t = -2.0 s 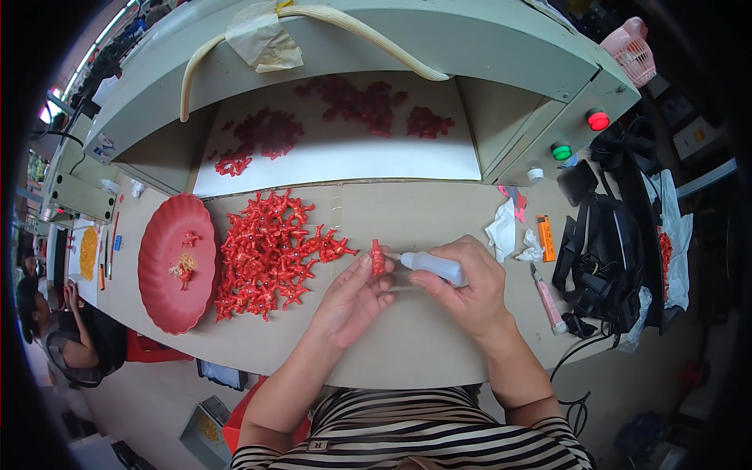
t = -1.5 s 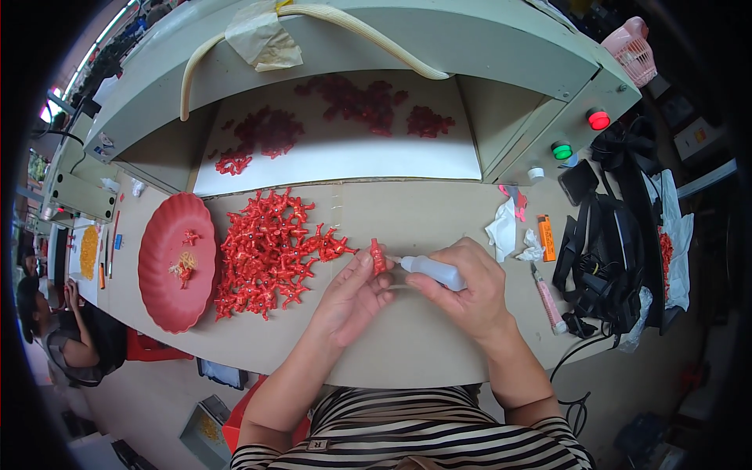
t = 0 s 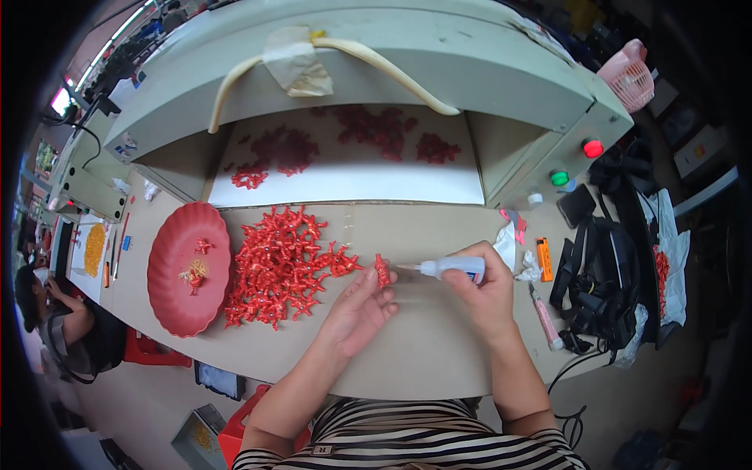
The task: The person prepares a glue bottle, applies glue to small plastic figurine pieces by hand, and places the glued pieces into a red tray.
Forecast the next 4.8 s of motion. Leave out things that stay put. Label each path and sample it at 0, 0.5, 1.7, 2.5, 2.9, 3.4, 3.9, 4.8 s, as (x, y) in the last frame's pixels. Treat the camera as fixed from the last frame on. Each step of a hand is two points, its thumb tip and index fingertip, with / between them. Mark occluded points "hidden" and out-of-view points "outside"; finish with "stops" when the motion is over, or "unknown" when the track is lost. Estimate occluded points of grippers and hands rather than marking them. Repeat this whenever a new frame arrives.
translucent white glue bottle: (455, 269) (369, 179) (459, 260) (445, 303) (441, 305) (447, 296) (443, 296) (441, 293)
red plastic figurine body: (382, 271) (381, 273) (385, 276) (396, 277) (396, 278) stops
small red figurine limb: hidden hidden (424, 261) (406, 276) (406, 278) (406, 285) stops
left hand: (373, 275)/(387, 267) (365, 275)/(389, 263) (371, 276)/(390, 266) (388, 284)/(398, 273) (390, 286)/(394, 273) stops
right hand: (440, 280)/(455, 270) (355, 191)/(356, 183) (438, 262)/(431, 258) (421, 290)/(422, 279) (419, 294)/(420, 282) stops

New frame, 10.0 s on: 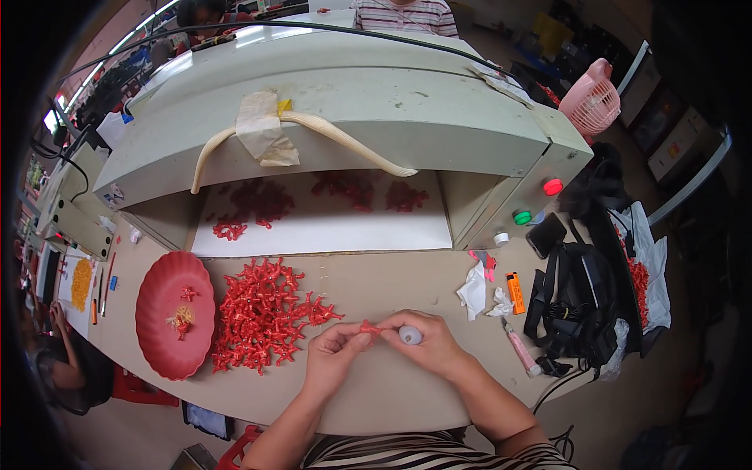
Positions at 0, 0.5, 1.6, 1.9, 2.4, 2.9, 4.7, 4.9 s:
translucent white glue bottle: (410, 335) (411, 337) (411, 319) (415, 316) (414, 319) (413, 320) (412, 320) (424, 315)
small red figurine limb: (375, 330) (376, 332) (363, 323) (371, 310) (380, 323) hidden hidden hidden
left hand: (366, 338)/(367, 329) (366, 340)/(367, 330) (355, 327)/(376, 320) (355, 328)/(363, 319) (361, 331)/(370, 319) (365, 337)/(369, 323) stops
right hand: (388, 337)/(384, 328) (388, 339)/(386, 329) (386, 329)/(376, 321) (391, 322)/(385, 319) (388, 327)/(381, 321) (388, 330)/(383, 324) (401, 328)/(405, 311) (411, 332)/(417, 312)

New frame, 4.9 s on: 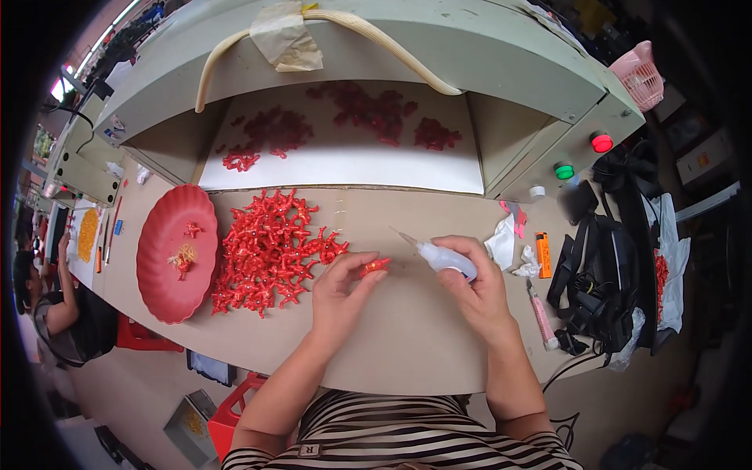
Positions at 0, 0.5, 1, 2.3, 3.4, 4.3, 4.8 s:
translucent white glue bottle: (448, 261) (447, 272) (440, 275) (437, 277) (437, 276) (449, 140) (465, 189)
red plastic figurine body: (374, 267) (379, 267) (377, 267) (376, 268) (378, 268) (383, 259) (390, 266)
left hand: (381, 277)/(376, 258) (384, 277)/(381, 258) (386, 276)/(381, 258) (383, 276)/(380, 259) (385, 276)/(382, 259) (387, 270)/(384, 251) (392, 277)/(392, 254)
right hand: (432, 278)/(439, 256) (428, 284)/(448, 263) (419, 290)/(442, 267) (416, 290)/(435, 270) (415, 289)/(435, 270) (443, 148)/(448, 135) (441, 190)/(434, 182)

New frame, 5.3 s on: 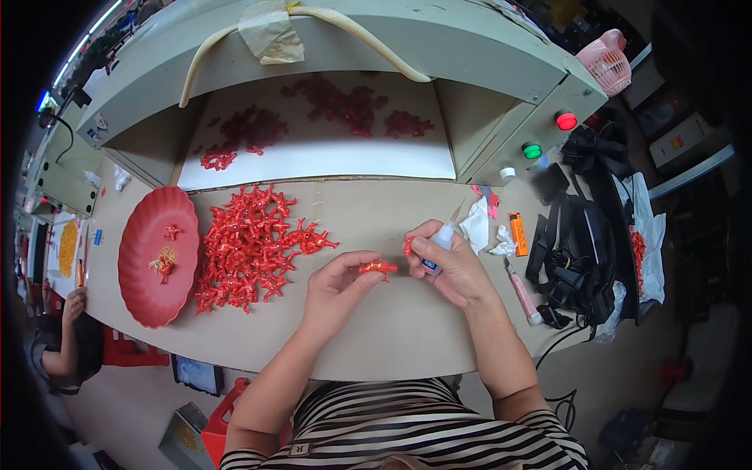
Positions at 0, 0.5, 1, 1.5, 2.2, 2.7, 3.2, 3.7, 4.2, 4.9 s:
translucent white glue bottle: (438, 248) (437, 258) (432, 263) (430, 268) (421, 269) (421, 265) (424, 268) stops
small red figurine limb: (408, 247) (395, 256) (391, 259) (388, 263) (383, 266) (384, 262) (391, 264) stops
right hand: (419, 242)/(415, 242) (407, 259)/(406, 250) (403, 264)/(401, 255) (401, 269)/(400, 260) (395, 269)/(394, 263) (398, 263)/(395, 260) (403, 267)/(401, 263) stops

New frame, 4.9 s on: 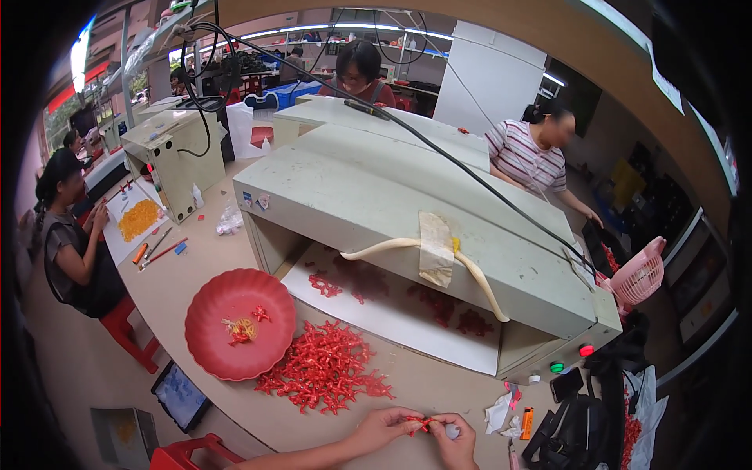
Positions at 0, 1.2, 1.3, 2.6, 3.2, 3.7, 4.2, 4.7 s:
translucent white glue bottle: (451, 431) (449, 430) (448, 430) (451, 429) (438, 428) (427, 426) (448, 427) (448, 436)
red plastic figurine body: hidden (415, 419) (414, 421) (416, 422) (404, 417) (396, 417) (412, 418) (412, 427)
right hand: (434, 425)/(435, 421) (433, 424)/(434, 421) (432, 424)/(433, 420) (431, 426)/(433, 421) (420, 422)/(421, 416) (414, 423)/(414, 416) (428, 422)/(428, 419) (429, 430)/(430, 427)

